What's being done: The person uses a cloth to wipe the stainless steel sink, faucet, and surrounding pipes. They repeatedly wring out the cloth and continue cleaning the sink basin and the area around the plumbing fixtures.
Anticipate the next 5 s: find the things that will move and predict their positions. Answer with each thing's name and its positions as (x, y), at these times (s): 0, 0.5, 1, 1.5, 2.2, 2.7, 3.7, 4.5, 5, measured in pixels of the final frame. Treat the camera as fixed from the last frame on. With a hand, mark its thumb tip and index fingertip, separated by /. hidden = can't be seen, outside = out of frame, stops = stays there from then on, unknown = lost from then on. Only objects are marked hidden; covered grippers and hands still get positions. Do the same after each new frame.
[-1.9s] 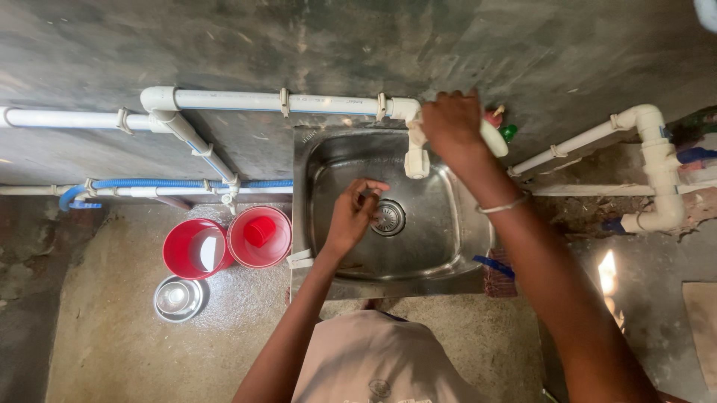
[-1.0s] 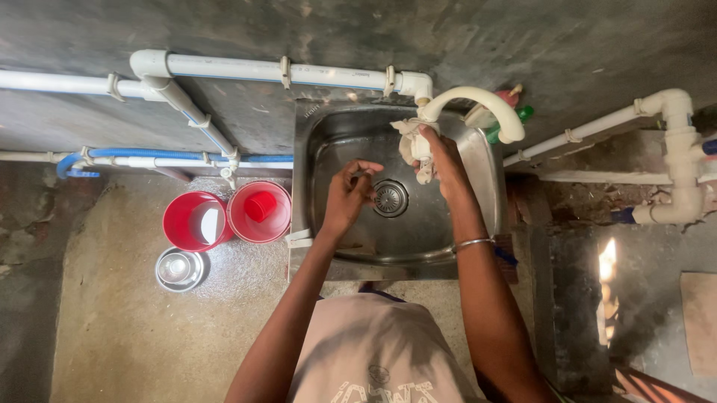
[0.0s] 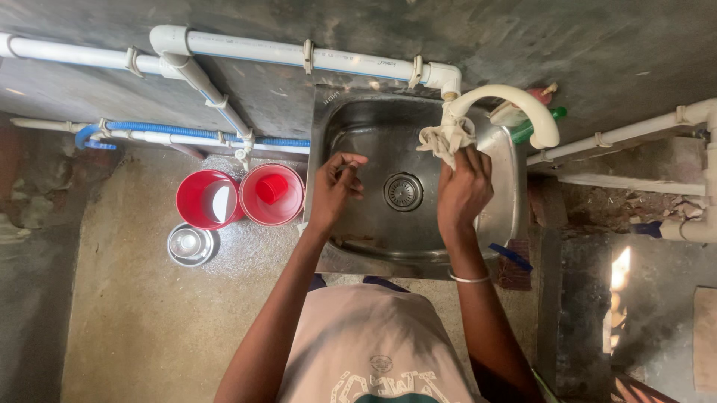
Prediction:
off-white cloth: (446, 139) (428, 150) (368, 197) (360, 210) (380, 190) (323, 95) (298, 146) (301, 203) (303, 250)
left hand: (354, 164)/(364, 161) (338, 155)/(348, 153) (322, 178)/(329, 174) (355, 190)/(371, 197) (342, 184)/(349, 192) (260, 166)/(288, 177) (218, 181)/(252, 187) (287, 225)/(288, 227) (296, 229)/(297, 227)
right hand: (450, 151)/(456, 140) (435, 136)/(427, 134) (378, 181)/(367, 198) (358, 217)/(355, 177) (378, 193)/(379, 179) (322, 100)/(322, 85) (294, 157)/(296, 149) (298, 212)/(297, 204) (296, 260)/(294, 251)

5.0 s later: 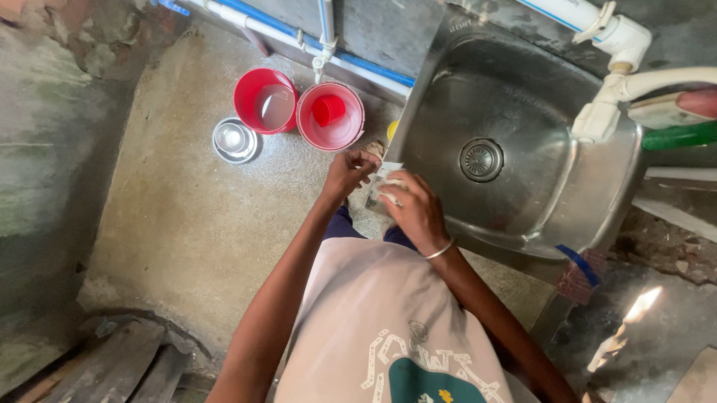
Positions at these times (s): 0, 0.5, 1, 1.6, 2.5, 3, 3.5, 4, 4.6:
off-white cloth: (391, 191) (370, 207) (395, 201) (438, 203) (469, 227) (375, 196) (489, 247) (468, 242) (505, 252)
left hand: (376, 166)/(376, 165) (377, 167)/(376, 167) (345, 152)/(353, 162) (372, 154)/(385, 167) (336, 176)/(356, 180) (328, 171)/(347, 179) (344, 170)/(359, 184) (464, 210)/(463, 214) (496, 245)/(498, 243)
right hand: (380, 199)/(381, 190) (370, 219)/(366, 213) (388, 220)/(385, 211) (440, 223)/(436, 203) (480, 234)/(466, 223) (389, 194)/(371, 186) (501, 254)/(492, 239) (478, 253)/(467, 240) (520, 254)/(512, 241)

